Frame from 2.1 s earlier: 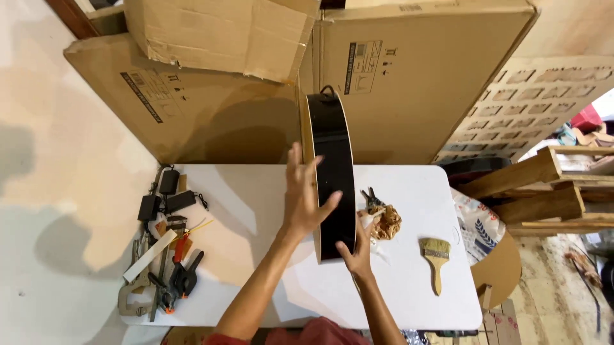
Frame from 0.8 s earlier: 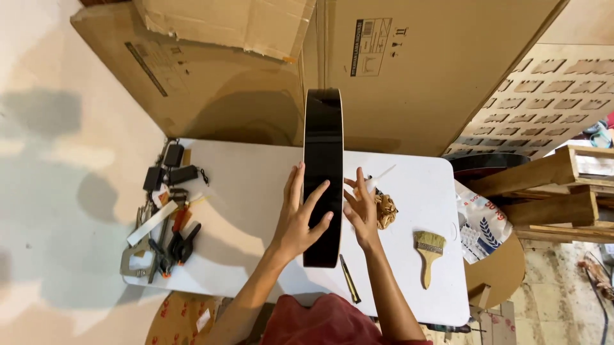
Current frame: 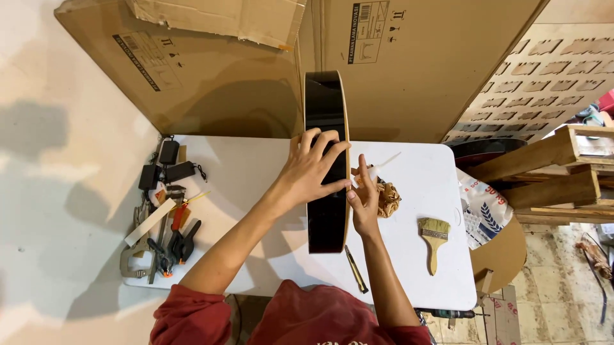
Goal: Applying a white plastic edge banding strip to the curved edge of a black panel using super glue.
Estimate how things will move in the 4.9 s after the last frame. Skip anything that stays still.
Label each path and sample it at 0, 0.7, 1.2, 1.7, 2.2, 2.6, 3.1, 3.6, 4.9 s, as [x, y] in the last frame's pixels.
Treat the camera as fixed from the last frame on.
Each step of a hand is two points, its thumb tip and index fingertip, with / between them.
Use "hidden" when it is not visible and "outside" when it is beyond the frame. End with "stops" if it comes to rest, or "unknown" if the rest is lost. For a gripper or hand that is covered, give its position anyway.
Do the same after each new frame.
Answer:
super glue bottle with long nozzle: [369, 175] [365, 175] [365, 175] [378, 154] [362, 98] [362, 98] [361, 98] [359, 104] [357, 108]
left hand: [347, 183]/[347, 145] [353, 183]/[358, 140] [351, 186]/[349, 158] [353, 184]/[346, 162] [351, 190]/[343, 168] [352, 192]/[343, 171] [352, 194]/[348, 170] [327, 153]/[333, 121] [330, 161]/[344, 132]
right hand: [347, 192]/[364, 155] [347, 192]/[360, 158] [346, 193]/[358, 159] [363, 163]/[372, 134] [339, 108]/[350, 82] [341, 105]/[348, 84] [341, 106]/[350, 85] [336, 118]/[346, 91] [338, 122]/[349, 95]

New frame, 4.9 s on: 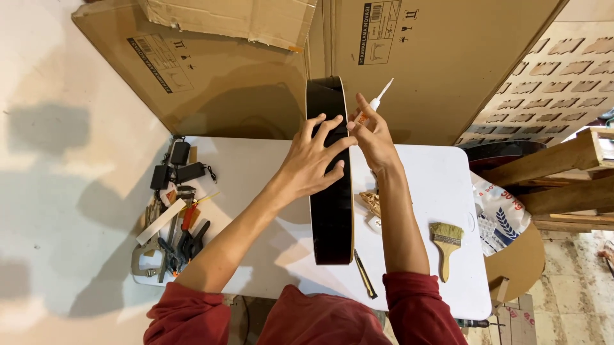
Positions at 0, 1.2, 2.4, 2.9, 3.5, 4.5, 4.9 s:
super glue bottle with long nozzle: [368, 110] [367, 120] [367, 123] [365, 129] [368, 126] [370, 107] [368, 100]
left hand: [340, 164]/[354, 136] [343, 168]/[353, 137] [349, 167]/[356, 137] [348, 165]/[355, 135] [354, 169]/[355, 131] [356, 171]/[350, 148] [358, 170]/[351, 148]
right hand: [348, 125]/[360, 97] [354, 147]/[353, 105] [351, 148]/[359, 106] [351, 151]/[359, 112] [349, 154]/[360, 107] [356, 121]/[360, 89] [347, 117]/[355, 84]

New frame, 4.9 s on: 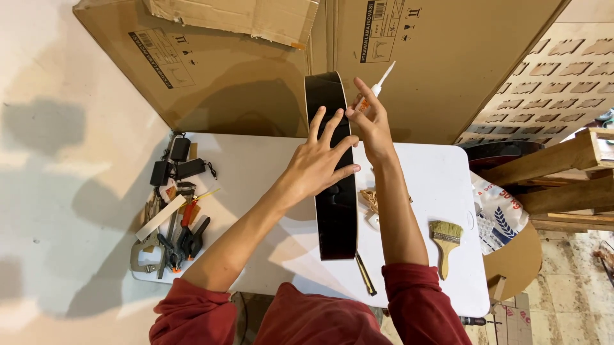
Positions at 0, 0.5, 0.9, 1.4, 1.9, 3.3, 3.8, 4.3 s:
super glue bottle with long nozzle: [370, 97] [382, 101] [366, 105] [363, 103] [364, 104] [363, 99] [362, 101] [366, 121]
left hand: [360, 167]/[353, 144] [359, 167]/[353, 146] [361, 168]/[354, 146] [363, 168]/[356, 144] [363, 168]/[357, 142] [363, 169]/[354, 152] [364, 170]/[356, 152] [353, 165]/[348, 133]
right hand: [349, 114]/[357, 81] [372, 107]/[374, 89] [346, 117]/[357, 86] [348, 116]/[359, 84] [351, 120]/[359, 84] [351, 110]/[358, 84] [347, 112]/[356, 83] [349, 135]/[364, 105]

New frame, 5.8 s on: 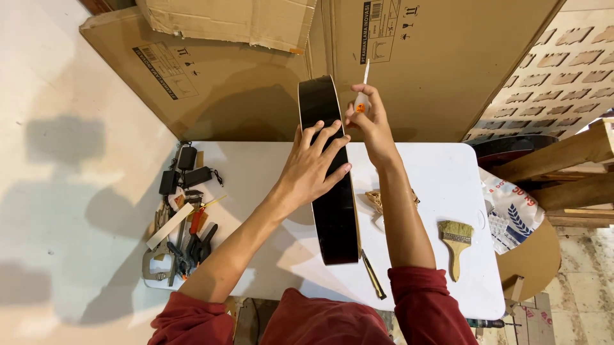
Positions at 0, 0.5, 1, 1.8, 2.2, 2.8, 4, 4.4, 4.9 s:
super glue bottle with long nozzle: [362, 103] [356, 109] [354, 113] [358, 106] [359, 103] [358, 107] [359, 113] [359, 113] [392, 110]
left hand: [350, 165]/[349, 137] [350, 163]/[350, 139] [351, 168]/[350, 151] [358, 169]/[347, 162] stops
right hand: [349, 113]/[354, 88] [342, 123]/[349, 93] [342, 127]/[348, 96] [346, 118]/[352, 91] [342, 117]/[351, 86] [343, 122]/[353, 87] [348, 129]/[354, 92] [347, 128]/[353, 92] [385, 115]/[383, 101]

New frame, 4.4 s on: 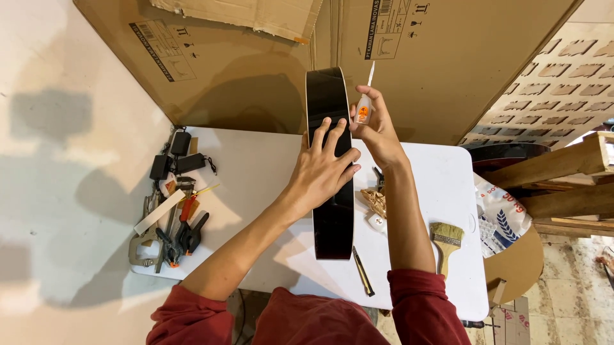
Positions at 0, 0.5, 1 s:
super glue bottle with long nozzle: [364, 109] [398, 109] [366, 101]
right hand: [350, 124]/[359, 87] [390, 113]/[389, 98] [349, 110]/[359, 89]

